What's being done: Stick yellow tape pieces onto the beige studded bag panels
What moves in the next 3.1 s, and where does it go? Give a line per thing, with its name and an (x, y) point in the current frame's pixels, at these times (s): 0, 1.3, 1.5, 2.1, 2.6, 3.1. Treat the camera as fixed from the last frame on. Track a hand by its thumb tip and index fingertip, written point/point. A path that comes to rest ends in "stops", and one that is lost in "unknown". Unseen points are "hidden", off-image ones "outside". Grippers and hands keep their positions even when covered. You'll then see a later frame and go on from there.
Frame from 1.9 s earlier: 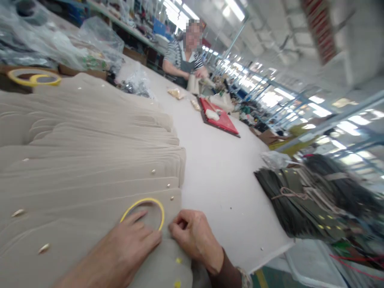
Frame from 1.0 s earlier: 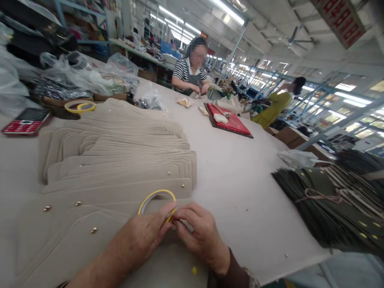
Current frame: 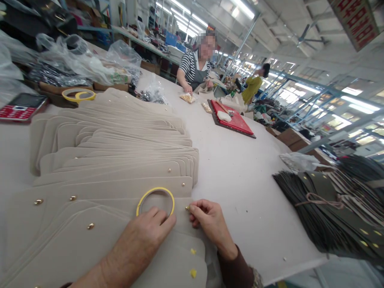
yellow tape roll: (155, 206) (140, 194) (139, 195) (145, 208) (151, 209) (150, 212)
left hand: (160, 223)/(169, 227) (149, 207)/(160, 201) (149, 209)/(160, 204) (158, 226)/(172, 207) (162, 230)/(169, 223) (162, 230)/(166, 239)
right hand: (190, 206)/(189, 211) (190, 194)/(191, 195) (188, 193)/(189, 199) (186, 207)/(182, 206) (175, 224)/(168, 231) (172, 223)/(171, 228)

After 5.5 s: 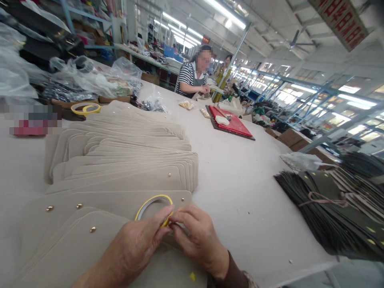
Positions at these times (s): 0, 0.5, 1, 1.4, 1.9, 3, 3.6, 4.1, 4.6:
yellow tape roll: (154, 213) (158, 212) (161, 211) (152, 205) (151, 206) (150, 206) (138, 191) (134, 201) (137, 198)
beige studded bag panel: (114, 202) (114, 202) (114, 202) (114, 202) (114, 202) (114, 202) (108, 201) (105, 215) (107, 215)

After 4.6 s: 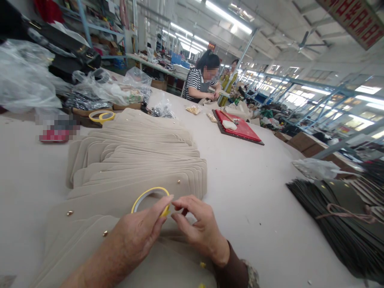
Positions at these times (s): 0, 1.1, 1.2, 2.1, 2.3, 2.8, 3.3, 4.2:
yellow tape roll: (151, 205) (153, 204) (153, 205) (155, 205) (155, 205) (156, 206) (159, 208) (160, 202)
left hand: (163, 219)/(171, 202) (165, 222)/(171, 224) (162, 219)/(169, 222) (163, 221)/(169, 223) (161, 220)/(168, 223) (161, 225)/(170, 229) (172, 224)/(178, 201) (171, 220)/(176, 224)
right hand: (177, 216)/(171, 209) (189, 205)/(188, 207) (188, 206)/(186, 209) (189, 202)/(188, 205) (184, 205)/(182, 207) (186, 210)/(185, 214) (184, 220)/(178, 214) (191, 195)/(189, 198)

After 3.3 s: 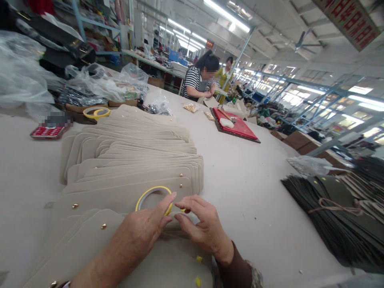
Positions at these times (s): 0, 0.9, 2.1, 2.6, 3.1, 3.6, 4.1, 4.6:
yellow tape roll: (154, 203) (156, 198) (158, 202) (156, 198) (158, 198) (163, 201) (151, 194) (152, 195)
left hand: (168, 219)/(174, 196) (167, 215)/(172, 219) (163, 217)/(170, 222) (167, 213)/(177, 206) (169, 214)/(177, 202) (175, 213)/(179, 217) (162, 204)/(166, 208) (161, 208)/(167, 211)
right hand: (180, 214)/(174, 208) (187, 190)/(185, 193) (182, 185)/(179, 189) (186, 202)/(183, 203) (181, 210)/(173, 215) (188, 194)/(185, 197) (188, 188)/(186, 190) (184, 203)/(180, 206)

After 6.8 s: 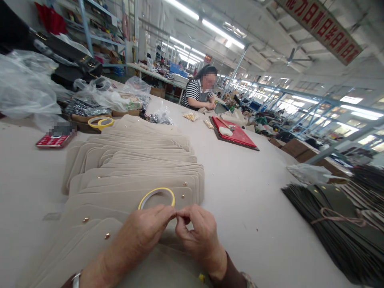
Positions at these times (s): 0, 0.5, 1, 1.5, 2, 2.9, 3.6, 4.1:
yellow tape roll: (157, 204) (158, 207) (158, 207) (157, 210) (159, 205) (169, 212) (157, 203) (157, 203)
left hand: (168, 216)/(172, 222) (165, 223)/(170, 226) (165, 222)/(170, 227) (166, 223)/(169, 228) (171, 217)/(180, 202) (176, 221)/(182, 223) (170, 211)/(174, 215) (166, 214)/(173, 217)
right hand: (183, 216)/(175, 221) (186, 197)/(182, 199) (188, 196)/(188, 194) (184, 196)/(181, 199) (187, 213)/(183, 209) (191, 203)/(191, 206) (190, 207)/(188, 210) (187, 208)/(183, 210)

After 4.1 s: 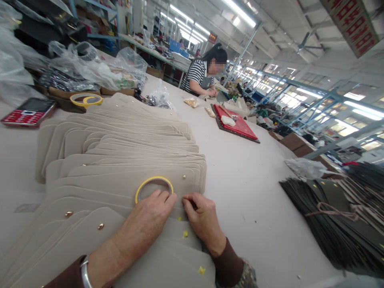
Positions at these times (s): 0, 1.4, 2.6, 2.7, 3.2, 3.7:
yellow tape roll: (154, 194) (161, 189) (159, 192) stops
left hand: (164, 206)/(171, 209) (172, 206)/(187, 189) (171, 205)/(179, 206) (172, 206)/(179, 207) (168, 209)/(173, 214) (168, 207)/(171, 211)
right hand: (187, 201)/(182, 203) (195, 199)/(189, 202) (186, 204)/(182, 208) (186, 202)/(183, 207) (190, 189)/(186, 191) (193, 189)/(191, 188)

